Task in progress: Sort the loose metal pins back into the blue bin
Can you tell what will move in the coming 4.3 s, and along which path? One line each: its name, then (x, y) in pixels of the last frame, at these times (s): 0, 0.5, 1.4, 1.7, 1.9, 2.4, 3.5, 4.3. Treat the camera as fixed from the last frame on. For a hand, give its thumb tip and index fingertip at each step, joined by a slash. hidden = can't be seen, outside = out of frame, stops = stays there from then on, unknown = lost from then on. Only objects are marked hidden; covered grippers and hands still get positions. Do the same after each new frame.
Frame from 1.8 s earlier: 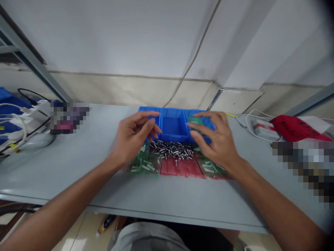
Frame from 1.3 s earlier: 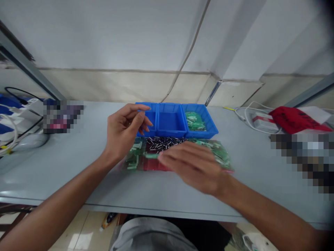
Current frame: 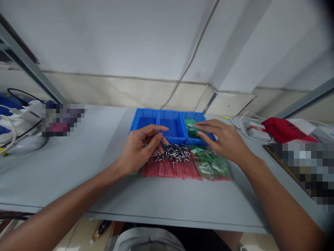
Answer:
small green bag of parts: hidden hidden (131, 165) (134, 169) (135, 169) (186, 152) (209, 111) (193, 127)
small green bag of parts: hidden hidden hidden hidden hidden (166, 148) (173, 142) (173, 142)
left hand: (166, 135)/(169, 131) (163, 133)/(168, 132) (139, 111)/(143, 110) (156, 136)/(161, 133) (156, 136)/(162, 134) (151, 127)/(156, 124) (160, 123)/(161, 115) (144, 114)/(146, 112)
right hand: (199, 134)/(194, 128) (198, 142)/(192, 136) (165, 162)/(157, 159) (136, 176)/(129, 171) (138, 176)/(135, 175) (177, 147)/(172, 146) (209, 115)/(214, 101) (193, 126)/(192, 123)

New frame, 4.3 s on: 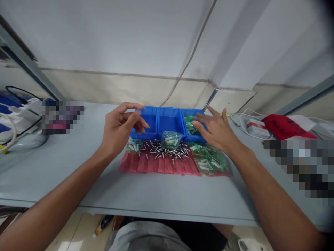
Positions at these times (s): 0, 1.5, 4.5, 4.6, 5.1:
small green bag of parts: (171, 139) (166, 125) hidden hidden hidden
small green bag of parts: (134, 146) hidden (164, 126) (173, 129) (201, 122)
left hand: (143, 111)/(145, 109) (166, 132)/(162, 114) (163, 119)/(166, 110) (174, 122)/(174, 113) (154, 124)/(162, 119)
right hand: (193, 123)/(191, 120) (177, 142)/(167, 129) (182, 133)/(174, 130) (180, 133)/(173, 132) (209, 114)/(204, 113)

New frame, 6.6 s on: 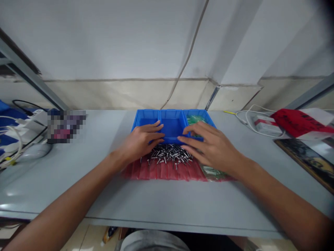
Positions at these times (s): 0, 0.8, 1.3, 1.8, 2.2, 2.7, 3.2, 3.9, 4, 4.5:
silver metal pin: hidden (183, 138) (179, 141) (173, 120) stops
small green bag of parts: hidden hidden hidden (204, 154) (202, 151) (202, 135) (196, 138) (180, 146) (197, 120) (200, 112)
left hand: (162, 140)/(166, 136) (167, 146)/(167, 135) (172, 148)/(169, 146) (154, 126)/(156, 126) (156, 130)/(159, 129) (164, 140)/(165, 129) (164, 142)/(170, 126) (172, 132)/(176, 132) (165, 124)/(171, 127) (161, 123)/(166, 130)
right hand: (182, 148)/(177, 142) (185, 141)/(183, 137) (187, 143)/(188, 138) (193, 135)/(185, 127) (203, 153)/(190, 143) (205, 126)/(197, 119) (201, 127)/(193, 126) (194, 139)/(186, 136) (203, 124)/(202, 114) (204, 111)/(210, 107)

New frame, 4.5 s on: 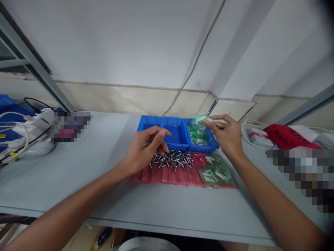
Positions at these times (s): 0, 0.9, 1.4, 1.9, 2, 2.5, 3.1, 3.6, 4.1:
small green bag of parts: (201, 122) (194, 131) (200, 116) (195, 132) (196, 134) (196, 134) hidden hidden hidden
small green bag of parts: hidden hidden hidden hidden hidden (212, 162) (193, 144) (179, 143) (179, 149)
left hand: (167, 131)/(171, 137) (169, 138)/(173, 144) (167, 134)/(170, 140) (171, 140)/(172, 146) (170, 140)/(171, 146) (165, 144)/(167, 140) (171, 151)/(183, 134) (173, 144)/(174, 142) (175, 141)/(179, 131)
right hand: (205, 122)/(210, 119) (193, 134)/(191, 128) (203, 119)/(196, 116) (186, 134)/(186, 130) (189, 132)/(187, 127) (206, 172)/(199, 159) (192, 148)/(191, 141) (189, 150)/(186, 150) (184, 164)/(181, 149)

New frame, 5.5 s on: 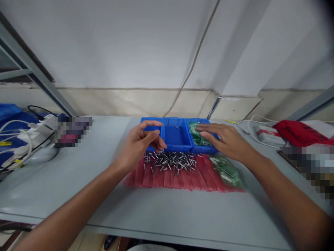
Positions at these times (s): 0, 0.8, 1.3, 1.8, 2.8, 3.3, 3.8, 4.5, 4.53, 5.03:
small green bag of parts: (229, 174) (235, 181) (219, 157) (183, 150) (201, 133) stops
small green bag of parts: hidden hidden hidden hidden (220, 163) (220, 163) (226, 155) (183, 150) (183, 151) (192, 153)
left hand: (162, 130)/(163, 126) (162, 130)/(162, 127) (163, 137)/(167, 127) (173, 148)/(176, 145) (170, 148)/(178, 138) (169, 148)/(178, 139) (169, 147)/(177, 142) (171, 141)/(169, 150) (171, 141)/(169, 152) (175, 141)/(179, 153)
right hand: (201, 134)/(195, 131) (236, 188)/(217, 168) (223, 151)/(216, 138) (189, 155)/(191, 158) (206, 141)/(200, 141) (221, 154)/(216, 151) (221, 154)/(213, 147) (190, 166)/(191, 168) (189, 167)/(191, 174) (199, 152)/(194, 149)

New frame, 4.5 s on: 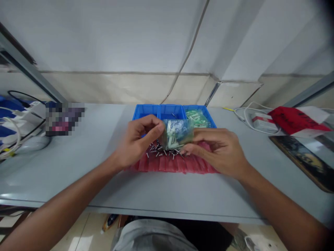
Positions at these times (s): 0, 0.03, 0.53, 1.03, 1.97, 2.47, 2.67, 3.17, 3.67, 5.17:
small green bag of parts: (177, 135) (178, 136) (186, 138) (198, 118) stops
silver metal pin: hidden hidden hidden hidden hidden hidden (188, 122) (170, 119) (170, 119) hidden
left hand: (165, 125)/(163, 135) (166, 126)/(163, 137) (169, 126)/(174, 138) (163, 121)/(167, 130) (161, 135)/(164, 131) (161, 136)/(165, 132) (162, 135)/(165, 132) (162, 135)/(165, 131) (162, 134)/(165, 129) (160, 138)/(164, 135)
right hand: (184, 149)/(184, 151) (183, 151)/(185, 157) (194, 136)/(189, 133) (204, 110)/(201, 108) (202, 145)/(200, 148) unknown

